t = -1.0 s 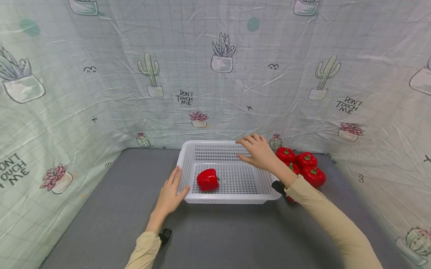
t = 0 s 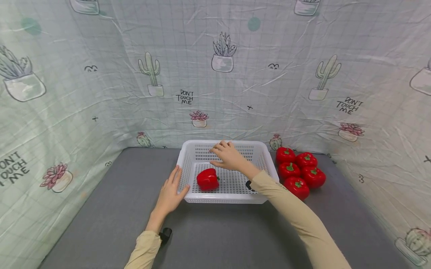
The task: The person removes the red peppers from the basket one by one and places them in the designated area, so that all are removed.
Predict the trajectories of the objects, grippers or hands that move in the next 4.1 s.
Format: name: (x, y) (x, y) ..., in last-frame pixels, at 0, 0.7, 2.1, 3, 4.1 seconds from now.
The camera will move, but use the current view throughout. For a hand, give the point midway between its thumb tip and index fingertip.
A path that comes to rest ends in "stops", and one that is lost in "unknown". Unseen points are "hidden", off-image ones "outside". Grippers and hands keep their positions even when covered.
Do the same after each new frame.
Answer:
red bell pepper: (207, 179) (207, 179) (210, 178) (218, 174) (226, 170)
right hand: (208, 158) (207, 173) (209, 177) (214, 177) (222, 173)

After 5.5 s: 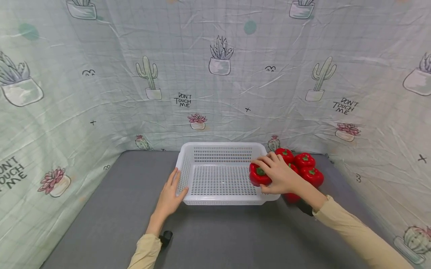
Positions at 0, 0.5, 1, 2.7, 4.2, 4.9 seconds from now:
red bell pepper: (261, 174) (278, 178) (297, 183) (325, 187) (317, 197) (317, 196)
right hand: (255, 175) (273, 179) (294, 180) (322, 184) (312, 198) (311, 197)

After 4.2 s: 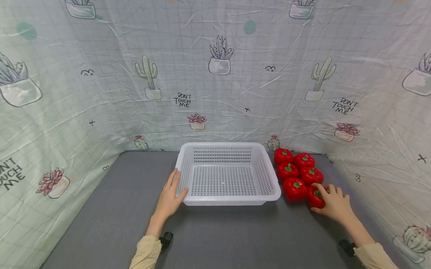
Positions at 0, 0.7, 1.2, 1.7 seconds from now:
right hand: (312, 198) (312, 197) (308, 192) (294, 189)

